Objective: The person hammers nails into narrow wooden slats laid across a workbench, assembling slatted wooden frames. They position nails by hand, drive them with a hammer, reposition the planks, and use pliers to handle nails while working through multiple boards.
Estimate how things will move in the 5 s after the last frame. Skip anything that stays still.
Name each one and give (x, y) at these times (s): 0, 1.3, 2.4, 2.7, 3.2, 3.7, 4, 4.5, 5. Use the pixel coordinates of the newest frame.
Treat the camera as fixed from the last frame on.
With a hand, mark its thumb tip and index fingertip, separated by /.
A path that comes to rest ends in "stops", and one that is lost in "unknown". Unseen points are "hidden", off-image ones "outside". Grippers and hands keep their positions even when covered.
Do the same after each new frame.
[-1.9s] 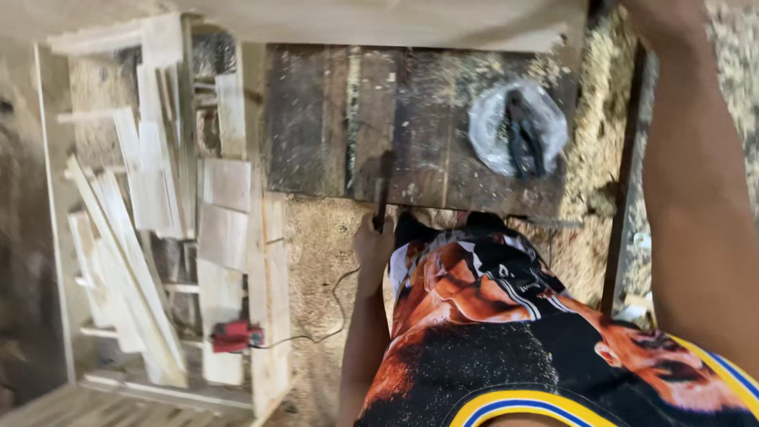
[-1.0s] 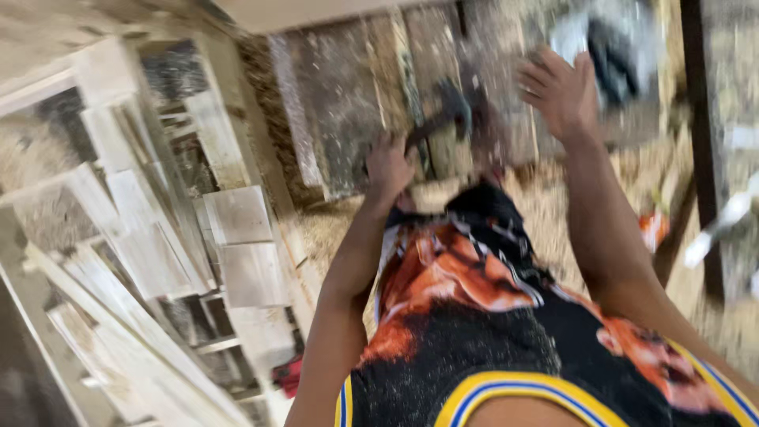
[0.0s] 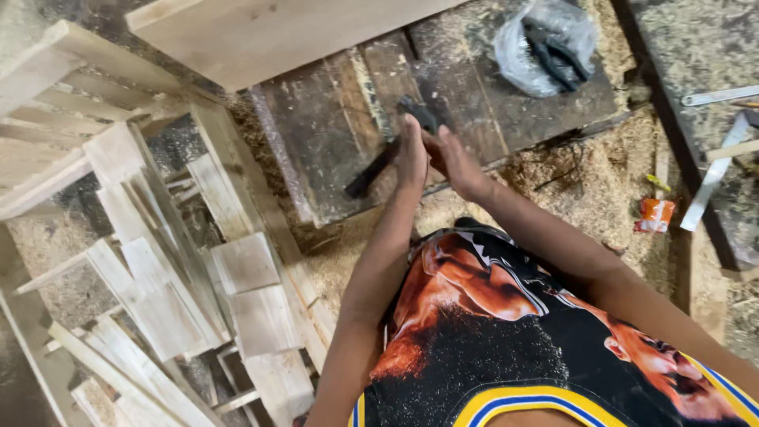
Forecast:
left hand: (408, 108)/(416, 118) (538, 144)/(526, 117) (392, 277)/(389, 277) (376, 269)/(366, 267) (370, 240)/(371, 245) (363, 250)/(356, 249) (370, 257)/(359, 254) (376, 242)/(383, 254) (371, 253)/(352, 256)
right hand: (444, 119)/(411, 126) (549, 101)/(515, 107) (484, 144)/(474, 152) (485, 160)/(468, 152) (514, 158)/(512, 157) (518, 139)/(496, 152) (499, 155)/(492, 156) (506, 154)/(490, 152) (509, 165)/(497, 159)

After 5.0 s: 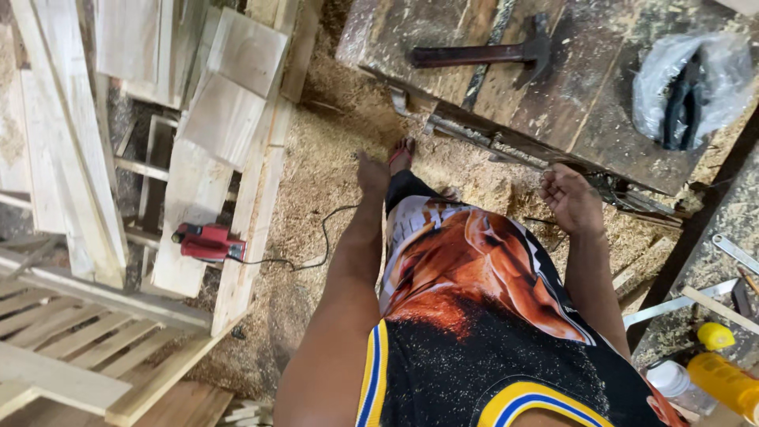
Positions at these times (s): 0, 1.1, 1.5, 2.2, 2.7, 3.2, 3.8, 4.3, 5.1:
left hand: (377, 148)/(358, 137) (349, 158)/(334, 155) (321, 119)/(313, 113) (298, 54)/(305, 70) (279, 82)/(296, 101) outside outside outside outside
right hand: (557, 170)/(552, 158) (510, 166)/(504, 161) (478, 138)/(473, 141) unknown

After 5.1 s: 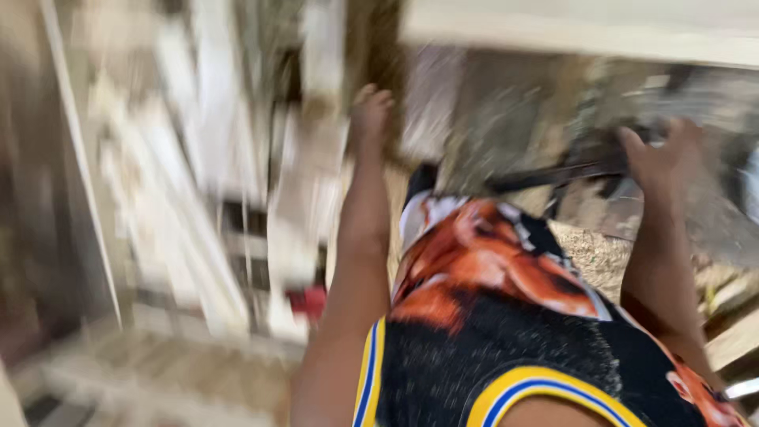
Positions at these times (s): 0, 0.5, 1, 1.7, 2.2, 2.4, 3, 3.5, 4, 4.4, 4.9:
claw hammer with dark handle: (563, 173) (563, 173) (563, 173) (563, 173) (563, 173) (563, 173) (563, 173) (563, 173) (563, 173) (591, 201) (594, 186)
left hand: (381, 76)/(376, 70) (372, 238)/(374, 241) (330, 230)/(324, 224) (329, 233)/(323, 239) (328, 222)/(314, 239) (313, 210)/(312, 223) (315, 201)/(317, 209) (306, 209)/(323, 221) (366, 131)/(372, 131) (480, 189)/(471, 179) (527, 200)/(529, 177)
right hand: (628, 129)/(659, 124) (612, 129)/(633, 120) unknown

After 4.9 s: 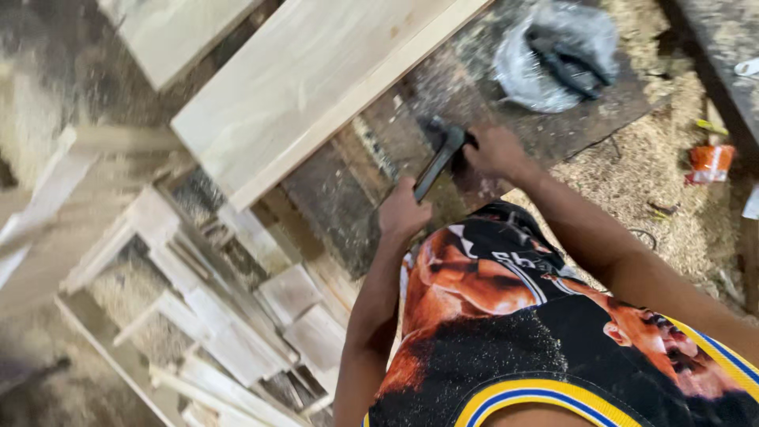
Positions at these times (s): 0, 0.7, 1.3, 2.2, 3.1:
handful of thin nails: hidden hidden hidden (594, 52) (451, 156)
left hand: (425, 205)/(412, 187) (415, 197)/(410, 180) (430, 181)/(418, 166) (296, 175)/(337, 154) (444, 153)/(446, 140)
right hand: (465, 146)/(470, 132) (553, 75)/(552, 71) (536, 62)/(540, 52) (592, 51)/(592, 66) (448, 166)/(450, 175)

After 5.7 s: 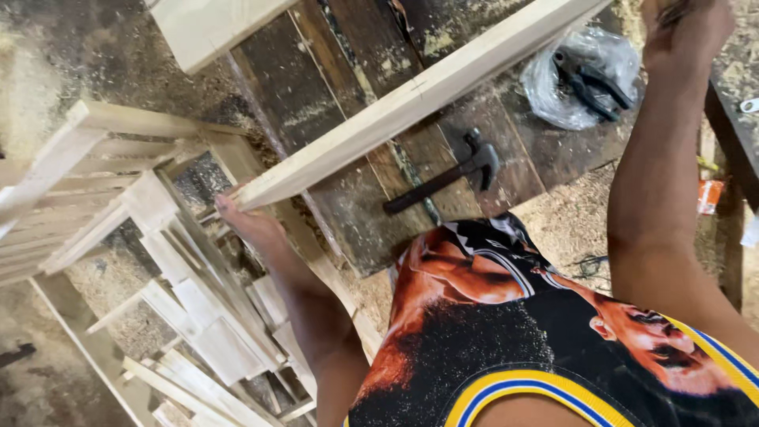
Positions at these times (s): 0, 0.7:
wide pale wooden plank: (421, 97) (387, 114)
handful of thin nails: (670, 17) (535, 127)
left hand: (212, 198)/(224, 181) (210, 177)/(215, 170)
right hand: outside (536, 109)/(540, 110)

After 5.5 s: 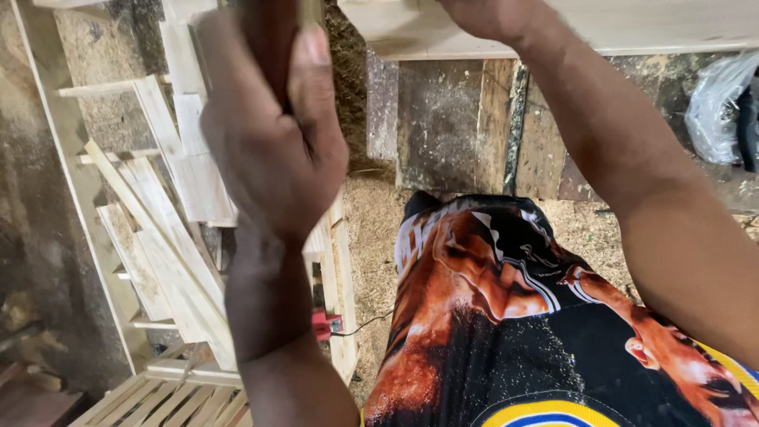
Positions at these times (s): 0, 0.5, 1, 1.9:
claw hammer with dark handle: (270, 42) (323, 39) (365, 23) (392, 38)
wide pale wooden plank: hidden hidden (631, 12) (651, 11)
handful of thin nails: hidden hidden outside (638, 132)
left hand: (304, 46)/(280, 21) (348, 50)/(331, 44) (373, 71)/(342, 67) (411, 78)/(385, 80)

